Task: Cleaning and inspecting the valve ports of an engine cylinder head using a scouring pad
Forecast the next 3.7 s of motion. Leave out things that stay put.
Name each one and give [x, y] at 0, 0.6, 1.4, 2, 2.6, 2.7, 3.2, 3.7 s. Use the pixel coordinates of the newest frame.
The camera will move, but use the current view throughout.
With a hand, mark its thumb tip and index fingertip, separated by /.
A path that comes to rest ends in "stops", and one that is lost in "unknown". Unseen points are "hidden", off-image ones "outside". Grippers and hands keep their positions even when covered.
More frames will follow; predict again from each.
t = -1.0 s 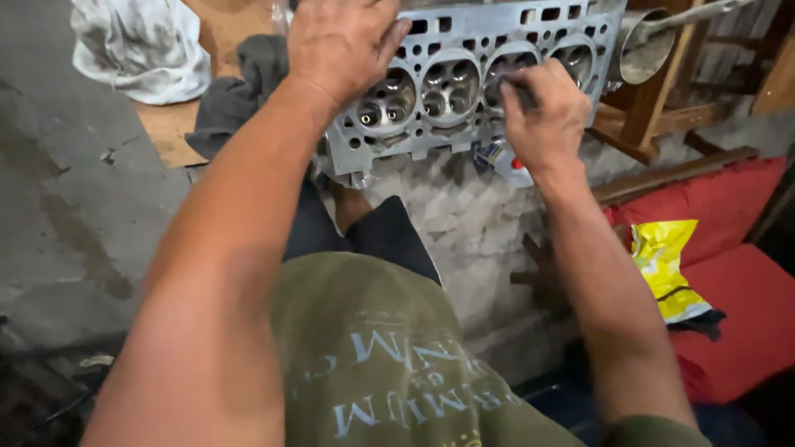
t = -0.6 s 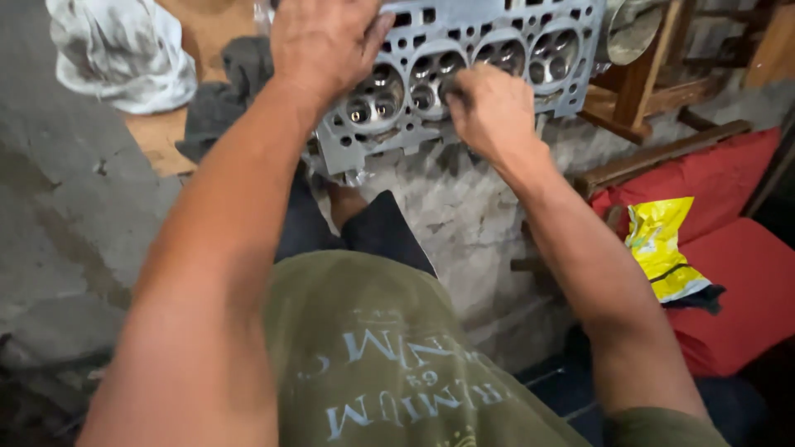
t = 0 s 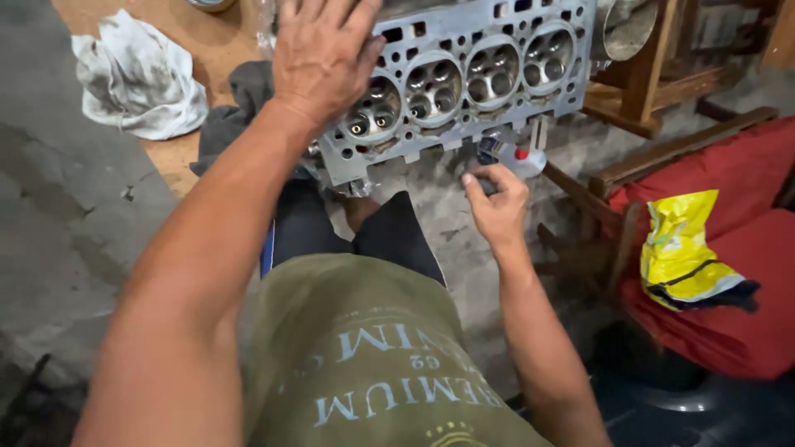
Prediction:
small dark scouring pad: [486, 185] [501, 217] [508, 223] [498, 223] [455, 225] [454, 219] [463, 164] [358, 184]
left hand: [382, 35]/outside [449, 126]/[444, 56] [470, 127]/[470, 60] [397, 165]/[398, 118] [390, 158]/[386, 90] [378, 165]/[381, 104] [322, 192]/[314, 156] [341, 219]/[318, 161]
right hand: [468, 174]/[468, 177] [490, 209]/[489, 212] [501, 221]/[499, 223] [489, 218]/[489, 215] [447, 221]/[444, 220] [447, 215]/[447, 208] [447, 158]/[450, 150] [364, 166]/[358, 157]

